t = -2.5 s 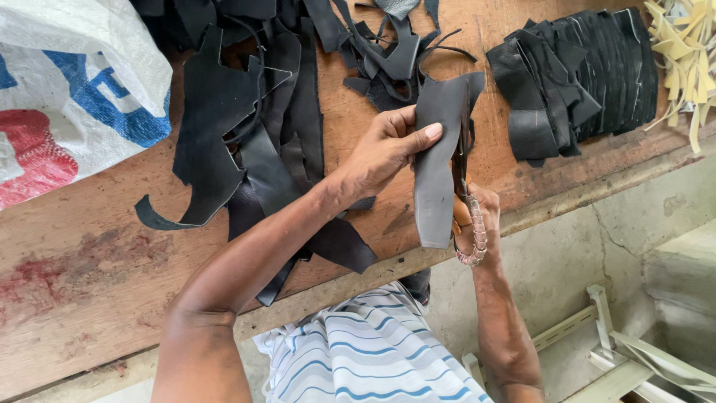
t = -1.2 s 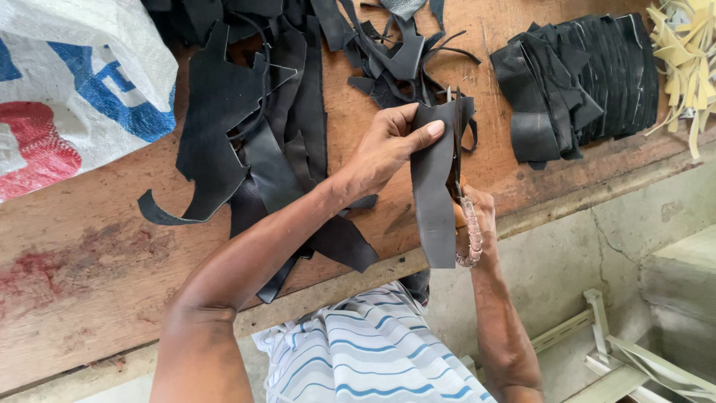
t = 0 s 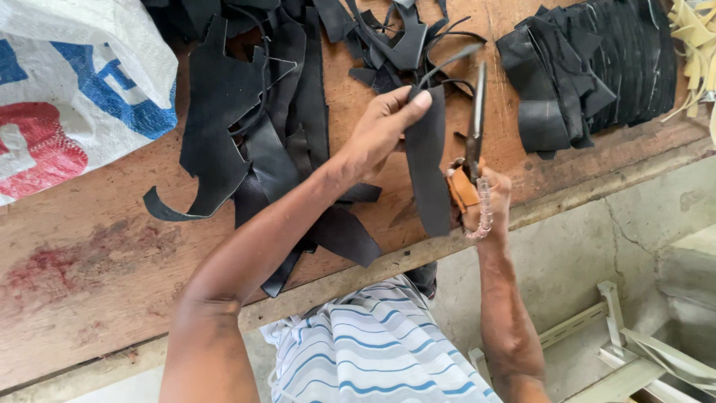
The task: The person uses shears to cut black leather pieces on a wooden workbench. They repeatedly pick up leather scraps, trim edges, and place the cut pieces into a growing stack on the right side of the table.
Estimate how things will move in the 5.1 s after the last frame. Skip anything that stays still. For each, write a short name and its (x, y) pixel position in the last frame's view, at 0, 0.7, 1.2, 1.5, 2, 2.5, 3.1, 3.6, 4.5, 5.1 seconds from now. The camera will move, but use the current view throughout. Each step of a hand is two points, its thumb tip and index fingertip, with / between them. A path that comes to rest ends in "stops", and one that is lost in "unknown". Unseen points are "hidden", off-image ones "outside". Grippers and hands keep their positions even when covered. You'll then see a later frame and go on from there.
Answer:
large shears with wrapped handles: (472, 159) (485, 165) (481, 167) (578, 207) (535, 205) (484, 180) (479, 169) (480, 164) (461, 165) (474, 161)
narrow black leather strip: (426, 160) (406, 144) (400, 145) (499, 132) (515, 81) stops
large irregular black leather piece: (217, 121) (217, 121) (217, 121) (217, 121) (217, 121) (217, 121) (217, 121) (217, 121) (247, 102) (304, 28)
bunch of thin black leather trimmings: (401, 54) (401, 54) (401, 54) (401, 54) (401, 54) (394, 46) (377, 11) (365, 19) stops
left hand: (424, 101)/(434, 109) (367, 71)/(407, 87) (396, 119)/(402, 93) (485, 122)/(508, 128) (502, 164)/(544, 116) (457, 121)/(465, 79) (414, 100)/(432, 64) (260, 109)/(260, 94) (268, 126)/(227, 84) (300, 34)/(319, 14)
right hand: (460, 172)/(453, 172) (480, 172)/(464, 168) (481, 175)/(456, 169) (585, 246)/(518, 218) (546, 238)/(504, 202) (477, 191)/(456, 183) (454, 182)/(455, 179) (456, 173)/(459, 173) (437, 180)/(452, 186) (461, 179)/(455, 177)

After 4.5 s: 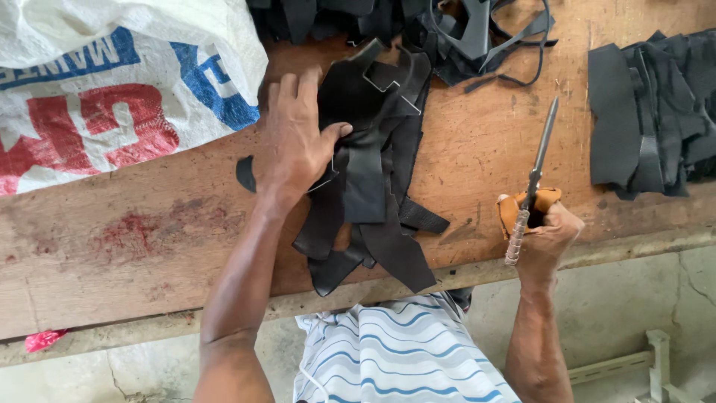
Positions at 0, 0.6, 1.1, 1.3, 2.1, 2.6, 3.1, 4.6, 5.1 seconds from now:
large shears with wrapped handles: (533, 187) (548, 185) (527, 220) (527, 219) (593, 234) (539, 231) (524, 230) (540, 210) (540, 204)
large irregular black leather piece: (341, 101) (429, 48) (502, 99) (487, 99) (605, 144) (497, 201) (480, 203) (517, 76) (523, 82)
left hand: (348, 121)/(319, 77) (409, 45)/(430, 25) (462, 52)/(505, 77) (448, 54)/(493, 72) (549, 125)/(585, 100) (525, 176)/(537, 170) (511, 185)/(521, 178) (459, 80)/(466, 39) (458, 84)/(468, 46)
right hand: (503, 198)/(518, 206) (530, 201)/(524, 197) (503, 241)/(504, 222) (503, 240)/(502, 223) (553, 255)/(554, 227) (510, 247)/(514, 234) (511, 256)/(503, 253) (544, 232)/(514, 215) (537, 220)/(519, 206)

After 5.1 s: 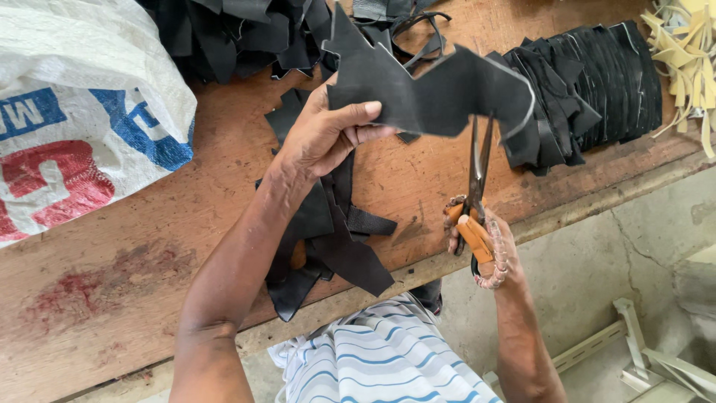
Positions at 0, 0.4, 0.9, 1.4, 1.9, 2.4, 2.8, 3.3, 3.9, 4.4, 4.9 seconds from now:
large shears with wrapped handles: (475, 198) (490, 204) (469, 210) (459, 212) (444, 211) (489, 213) (470, 204) (471, 196) (458, 194) stops
large irregular black leather piece: (423, 95) (424, 123) (392, 167) (384, 176) (374, 198) (439, 57) (406, 54) (416, 60) (420, 67) (420, 72) (423, 72)
left hand: (375, 105)/(378, 74) (407, 99)/(378, 29) (449, 138)/(451, 129) (435, 151)/(437, 146) (428, 174)/(432, 170) (364, 66)/(368, 42) (413, 118)/(409, 85) (435, 139)/(428, 96) (446, 146)/(432, 94) (446, 146)/(436, 97) (440, 132)/(433, 93)
right hand: (476, 213)/(459, 204) (511, 223)/(466, 218) (450, 228)/(450, 211) (449, 233)/(443, 230) (440, 230)/(434, 226) (463, 234)/(459, 227) (466, 222)/(450, 215) (450, 218)/(449, 210) (439, 218)/(439, 210) (441, 212)/(441, 207) (438, 211)/(437, 206)

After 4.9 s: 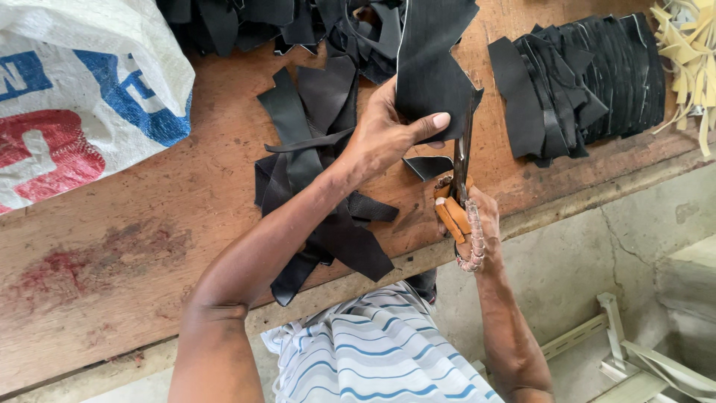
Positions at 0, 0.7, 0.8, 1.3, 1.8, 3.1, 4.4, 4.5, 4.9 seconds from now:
large irregular black leather piece: (431, 54) (428, 51) (428, 51) (433, 54) (440, 57) (446, 59) (460, 64) (461, 66) (459, 71)
left hand: (447, 117)/(440, 77) (446, 115)/(438, 75) (445, 116)/(437, 74) (439, 110)/(434, 66) (445, 115)/(447, 80) (438, 109)/(440, 99) (440, 124)/(445, 117) (440, 124)/(441, 124) (437, 121)/(447, 103)

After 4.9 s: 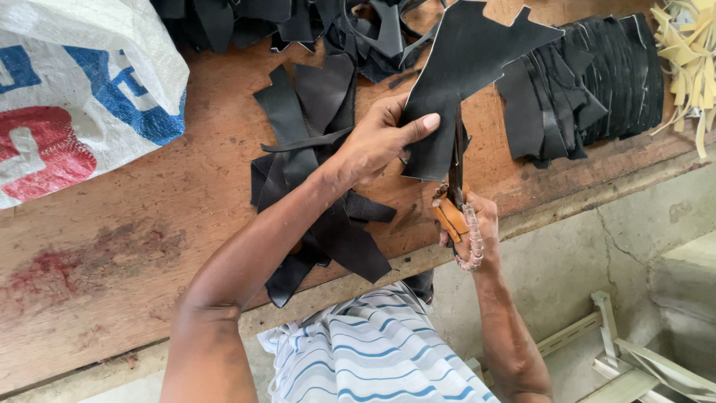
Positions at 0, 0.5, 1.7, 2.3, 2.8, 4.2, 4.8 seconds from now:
large shears with wrapped handles: (456, 186) (460, 177) (464, 182) (468, 180) (472, 181) (468, 176) (474, 174)
large irregular black leather piece: (456, 72) (465, 81) (471, 99) (478, 99) (485, 104) (468, 102) (463, 118)
left hand: (435, 122)/(445, 104) (442, 130)/(451, 121) (447, 124)/(461, 114) (449, 122)/(462, 114) (455, 130)/(469, 122) (445, 131)/(459, 138) (446, 114)/(459, 105)
right hand: (443, 202)/(435, 202) (447, 189)/(438, 191) (449, 190)/(440, 196) (456, 179)/(442, 193) (455, 187)/(447, 200) (454, 193)/(441, 195) (451, 209)/(447, 208)

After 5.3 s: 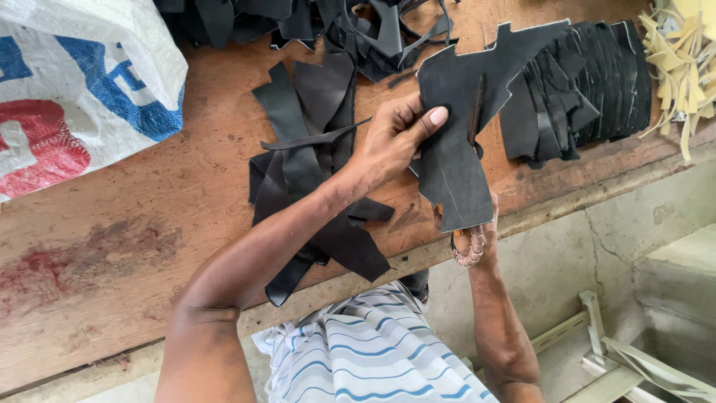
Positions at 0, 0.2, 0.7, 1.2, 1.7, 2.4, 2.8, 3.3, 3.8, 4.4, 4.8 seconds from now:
large shears with wrapped handles: (471, 168) (471, 166) (467, 170) (462, 181) (466, 171) (465, 167) (445, 222) (464, 173) (467, 168) (462, 169) (458, 174)
large irregular black leather piece: (460, 118) (458, 117) (455, 117) (451, 120) (454, 138) (451, 134) (434, 116) (449, 136) (448, 132) (445, 132) (442, 133)
left hand: (443, 112)/(455, 114) (443, 110)/(454, 109) (441, 109)/(450, 112) (441, 115)/(453, 126) (447, 115)/(459, 99) (445, 108)/(459, 102) (430, 90)/(423, 92) (448, 107)/(461, 96) (446, 105)/(457, 96) (442, 105)/(454, 98) (439, 109)/(453, 107)
right hand: (447, 201)/(447, 198) (446, 198)/(447, 198) (445, 208)/(440, 221) (439, 207)/(434, 207) (441, 199)/(437, 195) (443, 208)/(449, 198) (445, 247)/(425, 247) (446, 192)/(438, 181) (440, 188)/(443, 185) (440, 195)/(436, 196) (439, 193)/(433, 190)

